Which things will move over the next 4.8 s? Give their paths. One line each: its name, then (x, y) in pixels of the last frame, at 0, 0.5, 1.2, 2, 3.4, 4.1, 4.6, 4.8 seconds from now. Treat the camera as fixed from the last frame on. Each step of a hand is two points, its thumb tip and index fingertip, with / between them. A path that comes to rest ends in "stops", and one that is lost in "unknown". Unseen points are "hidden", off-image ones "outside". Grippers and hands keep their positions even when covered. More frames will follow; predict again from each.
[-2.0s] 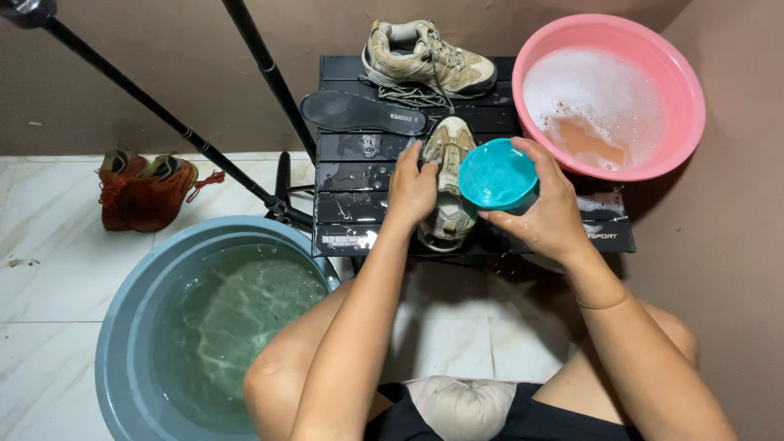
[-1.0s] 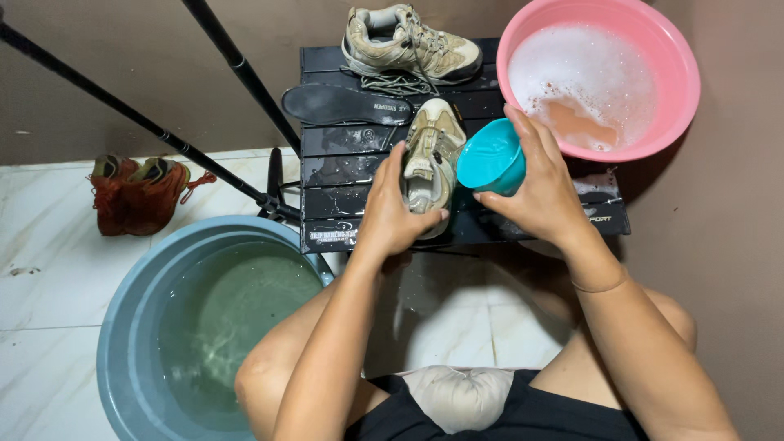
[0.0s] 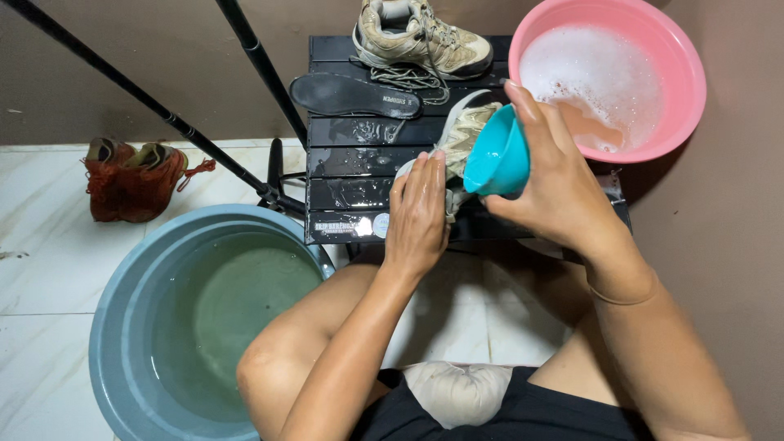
beige hiking shoe: (456, 149) (452, 162) (451, 174) (444, 167) (453, 176) (445, 175) (431, 170) (428, 169)
teal plastic bowl: (496, 153) (579, 160) (579, 198) (588, 200) (588, 200) (573, 200) (565, 198) (563, 198)
left hand: (433, 219)/(440, 160) (402, 218)/(431, 170) (412, 201)/(426, 179) (396, 191)/(408, 184) (430, 234)/(401, 180) (430, 220)/(390, 182) (384, 211)/(365, 158) (386, 210)/(358, 148)
right hand: (493, 197)/(508, 84) (551, 189)/(616, 137) (564, 215)/(604, 178) (520, 164)/(541, 126) (499, 188)/(517, 146) (562, 210)/(587, 167) (548, 223)/(577, 173) (546, 224)/(573, 175)

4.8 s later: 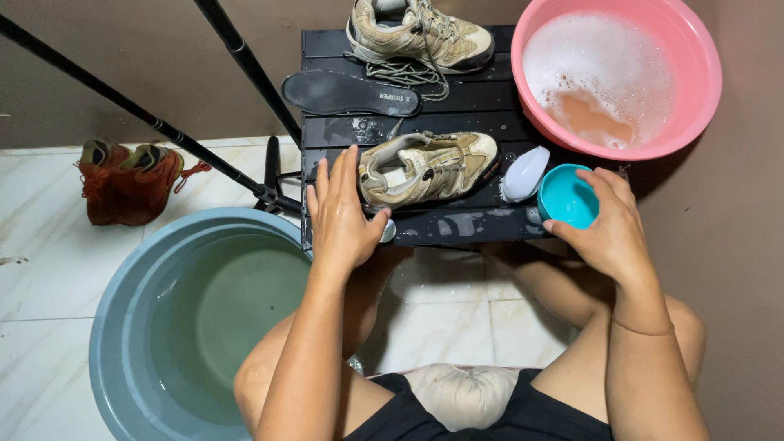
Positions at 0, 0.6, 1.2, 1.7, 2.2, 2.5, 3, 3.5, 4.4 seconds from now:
beige hiking shoe: (428, 169) (403, 155) (357, 177) (328, 160) (327, 176) stops
black insole: (350, 94) (350, 94) (350, 94) (350, 94) (391, 110) (415, 165) (426, 167) (447, 192) (445, 188)
white scrub brush: (524, 174) (524, 174) (524, 174) (524, 174) (524, 174) (524, 174) (500, 174) (566, 114) (550, 86)
left hand: (385, 213)/(354, 150) (343, 186)/(315, 163) (368, 196)/(313, 164) (369, 202)/(327, 144) (400, 202)/(384, 171) (443, 234)/(435, 197) (413, 241)/(427, 199) (420, 271)/(442, 224) (419, 270)/(446, 229)
right hand: (551, 226)/(580, 173) (514, 207)/(527, 177) (411, 254)/(407, 200) (404, 159)/(402, 134) (437, 164)/(452, 139) (499, 207)/(509, 183) (516, 175)/(505, 145) (567, 113)/(566, 101) (541, 99)/(540, 79)

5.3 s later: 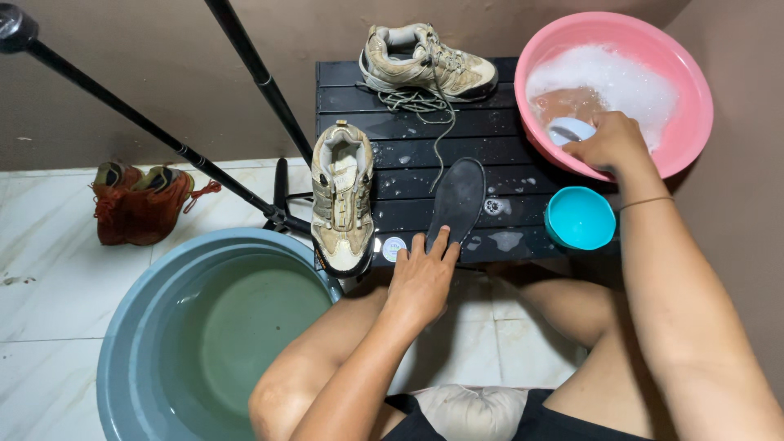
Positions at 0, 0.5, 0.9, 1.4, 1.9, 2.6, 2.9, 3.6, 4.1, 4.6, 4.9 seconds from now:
white scrub brush: (572, 134) (467, 201) (477, 185) (466, 173) (472, 163) (449, 209) (453, 198) (463, 186) (487, 187) (486, 187) (461, 199)
left hand: (432, 296)/(452, 246) (442, 275)/(455, 247) (450, 272)/(454, 246) (450, 275)/(453, 249) (447, 276)/(453, 249) (449, 273)/(453, 246) (448, 276)/(455, 248) (449, 275)/(453, 247) (454, 315)/(453, 254) (449, 295)/(458, 252) (449, 304)/(459, 250)
right hand: (563, 149)/(591, 124) (467, 217)/(452, 177) (471, 199)/(467, 160) (462, 192)/(455, 153) (466, 178)/(461, 142) (444, 227)/(423, 190) (448, 217)/(430, 180) (456, 203)/(449, 165) (477, 203)/(481, 164) (479, 200)/(477, 161) (461, 211)/(452, 172)

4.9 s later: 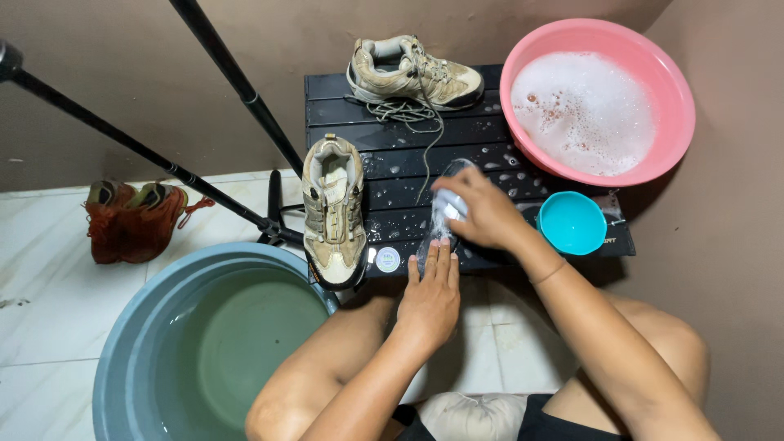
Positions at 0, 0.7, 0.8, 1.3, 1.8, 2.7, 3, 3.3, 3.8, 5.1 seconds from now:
black insole: (442, 222) (447, 213) (448, 213) (449, 208) (449, 209) (443, 215) (442, 212) stops
white scrub brush: (450, 207) (449, 206) (450, 213) (432, 233) (434, 223) (466, 214) (470, 198) (475, 196) (461, 210) (445, 198)
left hand: (442, 312)/(450, 258) (442, 299)/(445, 263) (440, 300)/(445, 265) (441, 299)/(445, 266) (440, 297)/(444, 263) (430, 299)/(431, 272) (431, 299)/(432, 270) (431, 303)/(431, 273) (434, 300)/(438, 268) (438, 307)/(439, 270)
right hand: (450, 219)/(439, 181) (445, 224)/(434, 186) (446, 234)/(430, 197) (428, 252)/(406, 219) (433, 241)/(412, 206) (456, 232)/(452, 188) (453, 226)/(453, 186) (465, 209)/(472, 171) (451, 226)/(453, 187) (442, 218)/(431, 183)

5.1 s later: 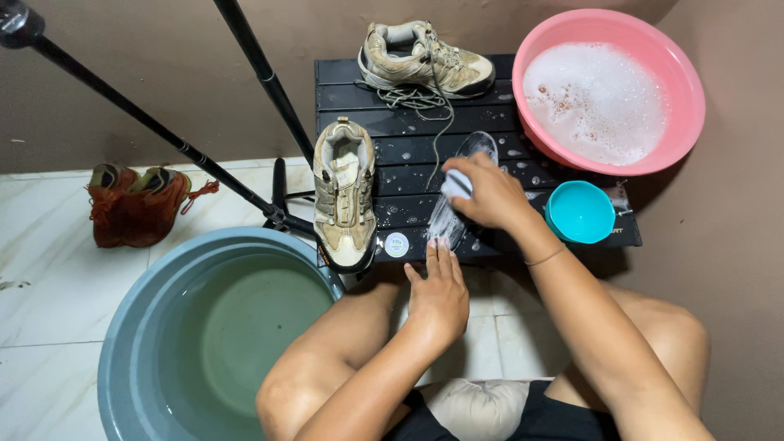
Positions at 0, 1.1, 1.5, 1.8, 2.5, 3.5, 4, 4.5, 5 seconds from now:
black insole: (458, 197) (457, 194) (465, 188) (466, 187) (459, 197) (451, 205) (437, 232) (440, 228) (444, 223)
white scrub brush: (458, 185) (482, 192) (455, 227) (454, 221) (476, 173) (470, 159) (440, 211) (445, 184) (455, 169)
left hand: (448, 293)/(449, 257) (454, 290)/(447, 254) (455, 296)/(446, 265) (454, 296)/(447, 264) (459, 300)/(449, 268) (455, 277)/(443, 244) stops
right hand: (455, 204)/(444, 170) (470, 206)/(477, 168) (445, 244)/(433, 205) (441, 240)/(431, 199) (465, 188)/(469, 153) (459, 173)/(465, 139) (438, 229)/(420, 195) (442, 203)/(431, 166) (450, 188)/(445, 149)

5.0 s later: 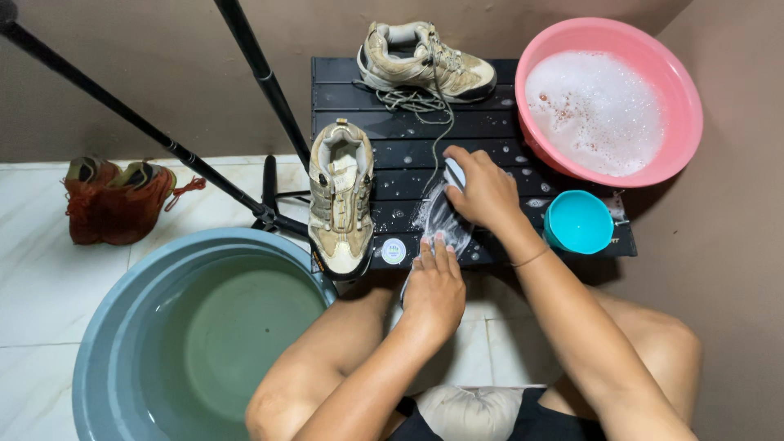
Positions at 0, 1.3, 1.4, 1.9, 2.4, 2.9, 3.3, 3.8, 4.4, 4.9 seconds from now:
black insole: (441, 229) (448, 225) (446, 227) (452, 216) (456, 205) (459, 198) (462, 194) (465, 204) (455, 224) (442, 239)
white scrub brush: (454, 175) (478, 176) (456, 216) (473, 168) (447, 230) (456, 231) (464, 219) (500, 244) (516, 246) (513, 235)
left hand: (450, 279)/(445, 251) (444, 287)/(445, 255) (446, 288)/(445, 255) (446, 298)/(446, 265) (445, 295)/(444, 263) (447, 300)/(449, 267) (445, 291)/(449, 262) (460, 256)/(467, 252) (467, 270)/(485, 239) (449, 279)/(443, 236)
right hand: (449, 195)/(445, 154) (463, 186)/(475, 152) (446, 236)/(436, 195) (458, 181)/(467, 143) (439, 249)/(424, 209) (446, 250)/(433, 209) (456, 238)/(451, 196) (487, 248)/(495, 210) (516, 247)/(515, 208) (504, 238)/(519, 200)

